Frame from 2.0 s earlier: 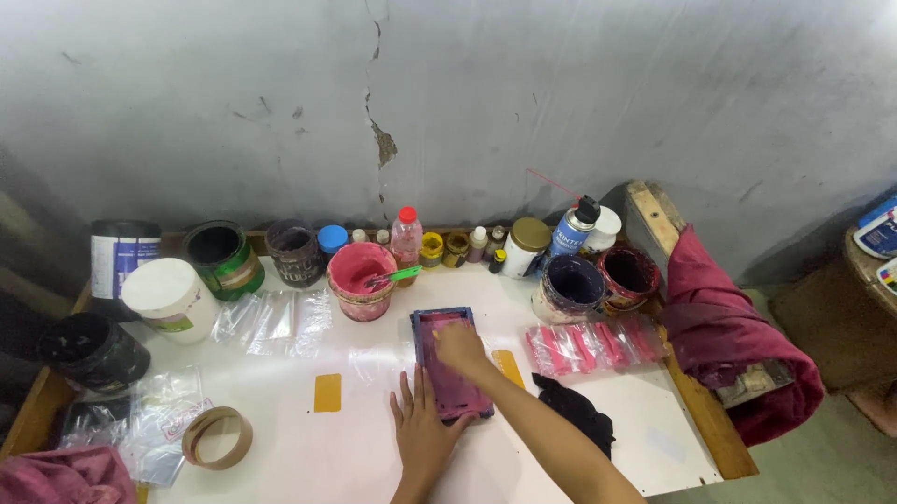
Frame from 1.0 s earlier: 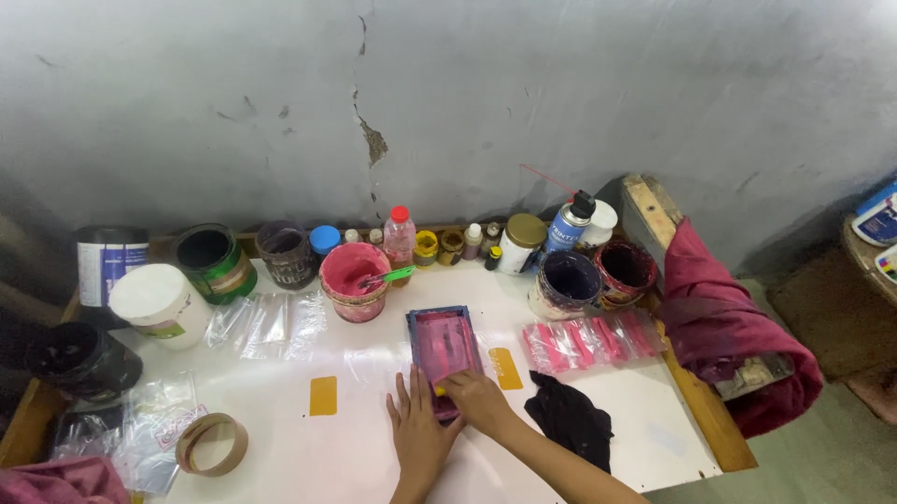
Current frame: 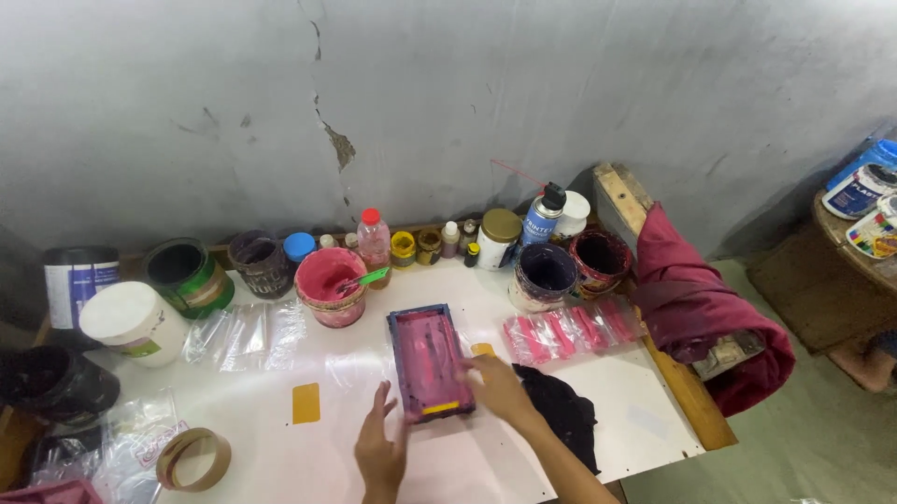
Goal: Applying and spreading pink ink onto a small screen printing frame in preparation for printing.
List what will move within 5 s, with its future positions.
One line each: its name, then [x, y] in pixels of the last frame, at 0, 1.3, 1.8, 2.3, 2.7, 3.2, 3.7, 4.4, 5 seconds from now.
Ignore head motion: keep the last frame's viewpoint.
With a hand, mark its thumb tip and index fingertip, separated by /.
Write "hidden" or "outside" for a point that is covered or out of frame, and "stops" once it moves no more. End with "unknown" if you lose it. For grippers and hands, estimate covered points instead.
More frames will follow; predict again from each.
small blue screen printing frame with pink ink: [430, 363] [397, 369] [391, 372] stops
small yellow squeegee: [440, 407] [440, 407] [440, 407] [440, 407] [440, 407] [324, 405] [300, 387] [330, 354] [333, 338]
left hand: [411, 415]/[382, 385] [373, 389]/[364, 384] [363, 390]/[357, 381] [365, 391]/[356, 382] [376, 442]/[351, 392] [412, 427]/[355, 375] stops
right hand: [458, 375]/[458, 364] [435, 394]/[433, 385] [425, 404]/[425, 387] [426, 405]/[426, 385] [409, 413]/[411, 386] [395, 414]/[391, 419] [388, 397]/[414, 402] [390, 358]/[394, 368] [394, 344]/[399, 345]

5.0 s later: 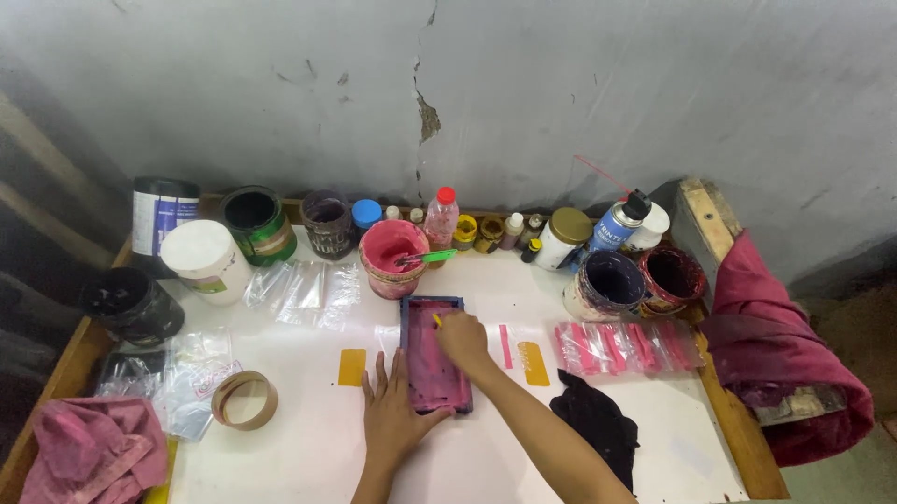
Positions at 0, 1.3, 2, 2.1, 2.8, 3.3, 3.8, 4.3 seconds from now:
small yellow squeegee: [439, 321] [431, 361] [434, 312] [435, 318] [436, 387] [432, 344] [434, 336] [428, 312]
right hand: [443, 326]/[447, 328] [443, 367]/[429, 356] [437, 316]/[435, 314] [438, 321]/[431, 317] [450, 398]/[444, 390] [443, 352]/[437, 349] [446, 345]/[442, 344] [432, 314]/[422, 312]

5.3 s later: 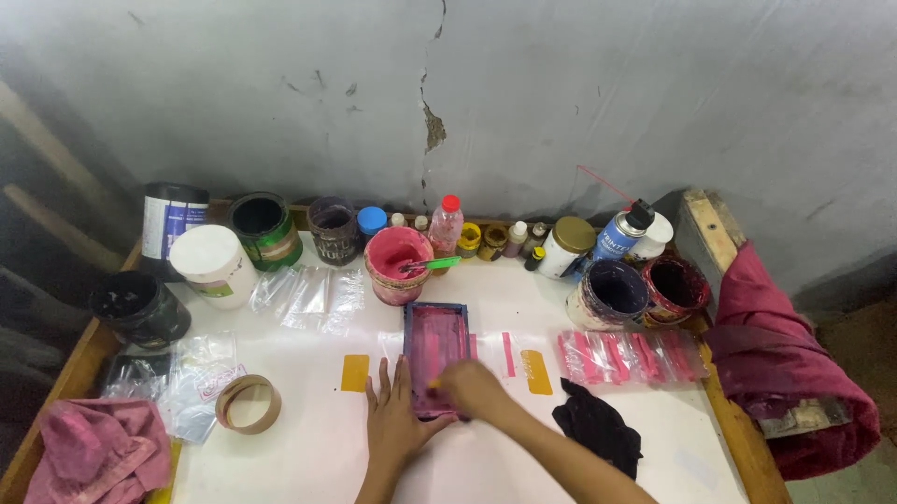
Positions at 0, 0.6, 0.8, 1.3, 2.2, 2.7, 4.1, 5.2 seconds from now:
small yellow squeegee: [435, 384] [442, 349] [443, 380] [452, 347] [433, 331] [428, 311] [438, 315] [440, 396]
right hand: [433, 395]/[454, 397] [448, 352]/[439, 347] [458, 395]/[440, 380] [450, 352]/[457, 360] [427, 328]/[436, 338] [435, 317]/[433, 315] [445, 316]/[437, 315] [446, 407]/[444, 398]

